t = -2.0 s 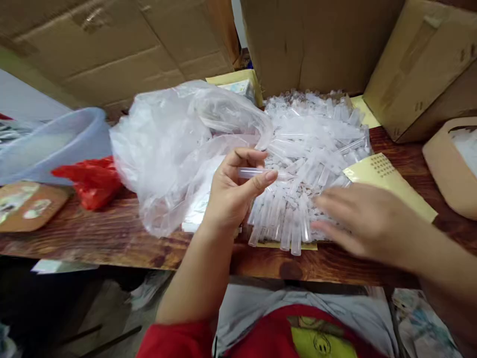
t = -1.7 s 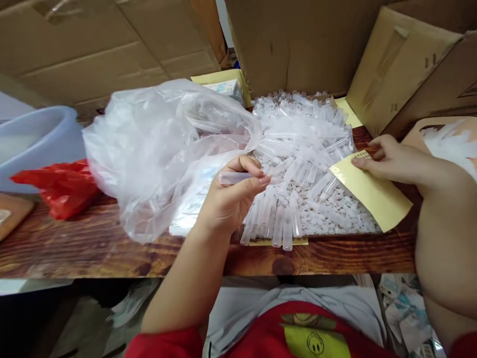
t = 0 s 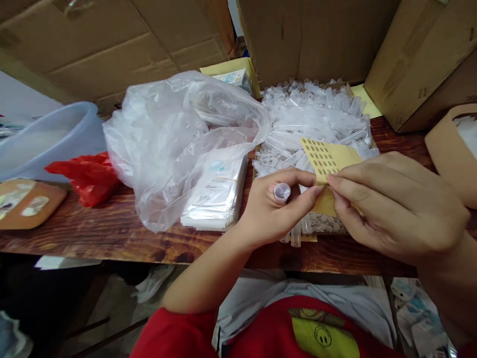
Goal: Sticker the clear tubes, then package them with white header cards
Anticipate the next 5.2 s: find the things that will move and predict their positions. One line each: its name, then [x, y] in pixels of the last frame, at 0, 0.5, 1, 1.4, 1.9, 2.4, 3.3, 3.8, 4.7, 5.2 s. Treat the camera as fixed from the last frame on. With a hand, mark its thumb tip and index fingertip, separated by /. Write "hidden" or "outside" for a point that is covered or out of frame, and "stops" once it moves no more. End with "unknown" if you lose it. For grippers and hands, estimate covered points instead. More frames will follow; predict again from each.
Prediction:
yellow sticker sheet: [332, 169] [329, 171] [353, 163] [354, 162] [353, 165] [292, 124] [323, 149] [316, 168] [333, 169] [388, 162]
clear plastic tube: [282, 192] [279, 189] [304, 203] [304, 204] [298, 206] [298, 220] hidden hidden hidden hidden
left hand: [324, 189]/[321, 189] [325, 189]/[321, 188] [323, 206]/[330, 204] [324, 207]/[333, 205] [321, 211]/[323, 208] [274, 142]/[270, 147] [309, 182]/[284, 179] [318, 186]/[276, 165] [314, 175]/[277, 159] [344, 170]/[338, 151]
right hand: [336, 198]/[319, 197] [335, 182]/[328, 182] [318, 226]/[290, 224] [328, 238]/[299, 232] [304, 219]/[292, 229] [335, 271]/[322, 277] [318, 188]/[308, 179] [320, 190]/[309, 192] [360, 151]/[360, 155] [401, 129]/[397, 122]

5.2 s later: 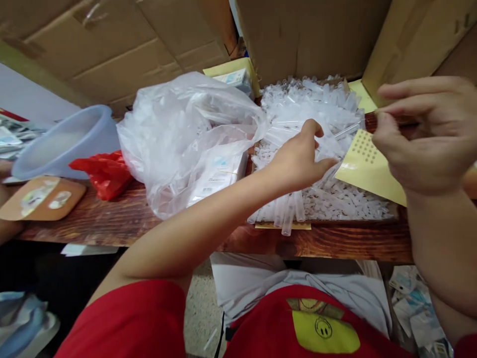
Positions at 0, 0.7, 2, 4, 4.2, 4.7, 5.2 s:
yellow sticker sheet: [373, 169] [373, 169] [373, 169] [373, 169] [378, 177] [311, 181] [302, 140]
left hand: [335, 160]/[328, 142] [301, 184]/[315, 176] [295, 188]/[311, 180] [257, 163]/[275, 165] [259, 162]/[275, 164] [314, 199]/[305, 197] [298, 175]/[303, 172]

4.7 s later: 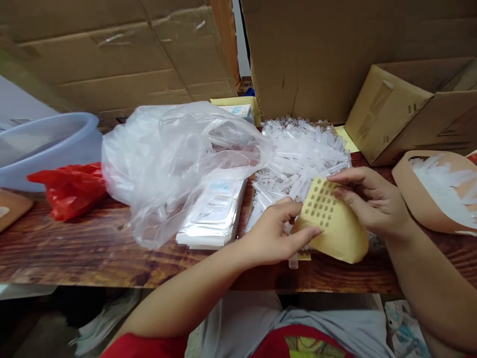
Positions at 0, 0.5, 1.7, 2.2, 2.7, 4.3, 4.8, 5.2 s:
yellow sticker sheet: [332, 219] [319, 181] [308, 189] [319, 199] [352, 201] [349, 196] stops
clear plastic tube: hidden hidden hidden hidden [273, 189] [268, 194] [270, 194] [276, 202]
left hand: [321, 231]/[311, 228] [307, 208]/[310, 204] [305, 209]/[308, 214] [306, 212]/[310, 212] [282, 189]/[285, 183] [281, 190]/[280, 183] [282, 190]/[283, 184] [286, 204]/[286, 193]
right hand: [336, 188]/[329, 180] [321, 211]/[314, 203] [318, 206]/[311, 208] [337, 186]/[337, 188] [357, 177]/[355, 184] unknown

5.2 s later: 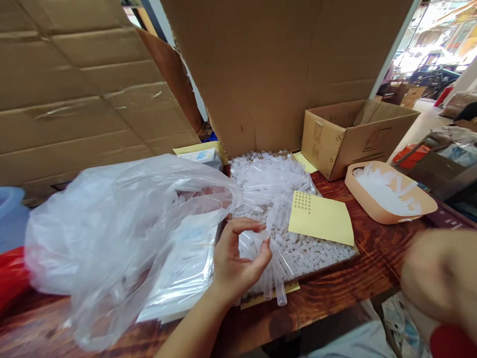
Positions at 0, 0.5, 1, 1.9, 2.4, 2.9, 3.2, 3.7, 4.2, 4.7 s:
yellow sticker sheet: [321, 218] [321, 218] [321, 218] [321, 218] [321, 218] [321, 218] [321, 218] [325, 218] [304, 234] [289, 224]
clear plastic tube: [252, 242] [267, 248] [269, 248] [268, 246] [266, 248] hidden hidden hidden hidden hidden
left hand: [262, 239]/[258, 231] [276, 252]/[275, 241] [277, 252]/[283, 239] [275, 250]/[280, 239] [275, 252]/[282, 240] [235, 240]/[240, 234] [233, 243]/[250, 235] [235, 243]/[252, 222] [285, 249]/[278, 233] [282, 242]/[278, 231]

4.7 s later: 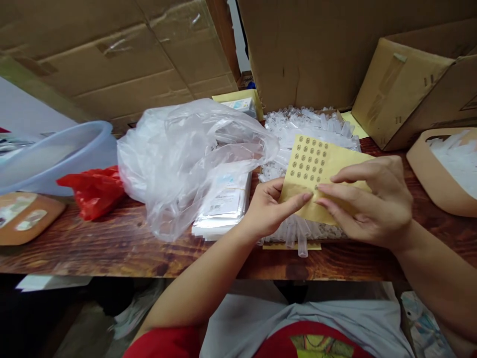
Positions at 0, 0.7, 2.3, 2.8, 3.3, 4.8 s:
yellow sticker sheet: [328, 179] [306, 196] [369, 171] [377, 181] [376, 181] [356, 162]
left hand: [317, 196]/[311, 187] [311, 198]/[313, 192] [269, 182]/[277, 178] [272, 165]/[284, 151] [276, 160]/[284, 148] [320, 195]/[316, 181]
right hand: [324, 196]/[321, 191] [320, 197]/[315, 198] [380, 156]/[385, 155] [368, 152]/[367, 152] [364, 153]/[361, 156] [324, 198]/[316, 201]

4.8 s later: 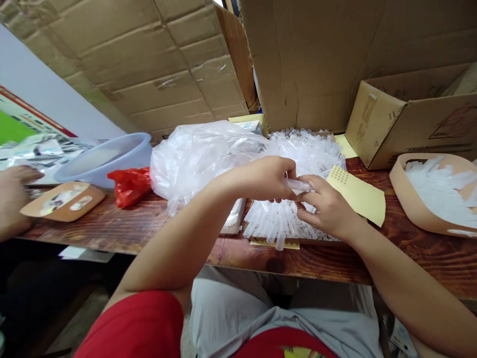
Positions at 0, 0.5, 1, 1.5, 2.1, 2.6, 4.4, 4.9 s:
yellow sticker sheet: [358, 195] [358, 195] [358, 195] [358, 195] [358, 195] [358, 195] [351, 195] [342, 193]
bunch of clear plastic tubes: [297, 186] [279, 186] [282, 193] [281, 195] [280, 192] [282, 194] [250, 165] [253, 164]
left hand: [292, 198]/[291, 188] [288, 177]/[297, 180] [291, 184]/[298, 186] [291, 186]/[291, 188] [287, 181]/[284, 186] [288, 185]/[289, 190] [265, 166]/[274, 168] [274, 164]/[269, 174]
right hand: [299, 203]/[293, 205] [313, 197]/[299, 190] [302, 205]/[288, 203] [296, 205]/[286, 197] [295, 202]/[283, 191] [295, 198]/[287, 193] [339, 176]/[352, 161] [342, 164]/[344, 162]

